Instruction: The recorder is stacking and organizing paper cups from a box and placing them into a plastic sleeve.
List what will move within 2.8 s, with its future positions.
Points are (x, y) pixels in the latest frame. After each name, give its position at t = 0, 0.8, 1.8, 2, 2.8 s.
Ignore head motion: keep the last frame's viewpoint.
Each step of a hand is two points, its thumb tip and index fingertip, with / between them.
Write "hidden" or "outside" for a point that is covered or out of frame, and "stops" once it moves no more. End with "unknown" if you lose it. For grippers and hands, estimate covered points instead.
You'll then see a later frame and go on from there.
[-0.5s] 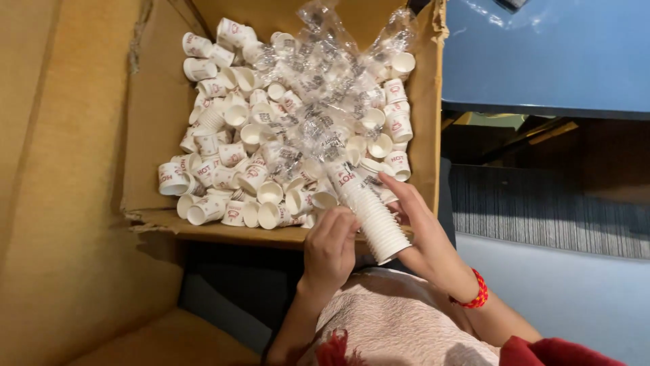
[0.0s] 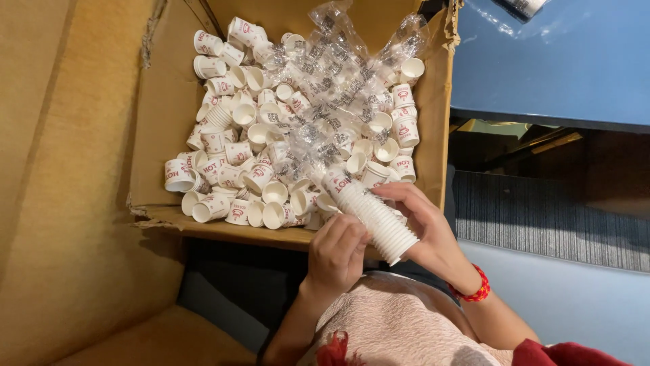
stack of white paper cups: (372, 217) (372, 203) (380, 195) (383, 224) (360, 213)
clear plastic sleeve: (331, 179) (359, 194) (383, 198) (388, 230) (349, 212)
left hand: (370, 232)/(363, 232) (412, 260)/(408, 255) (409, 267)/(398, 233) (379, 228)/(387, 193) (366, 223)/(332, 208)
right hand: (378, 242)/(375, 194) (390, 238)/(382, 191) (411, 206)/(401, 185) (412, 222)/(397, 199) (377, 245)/(392, 196)

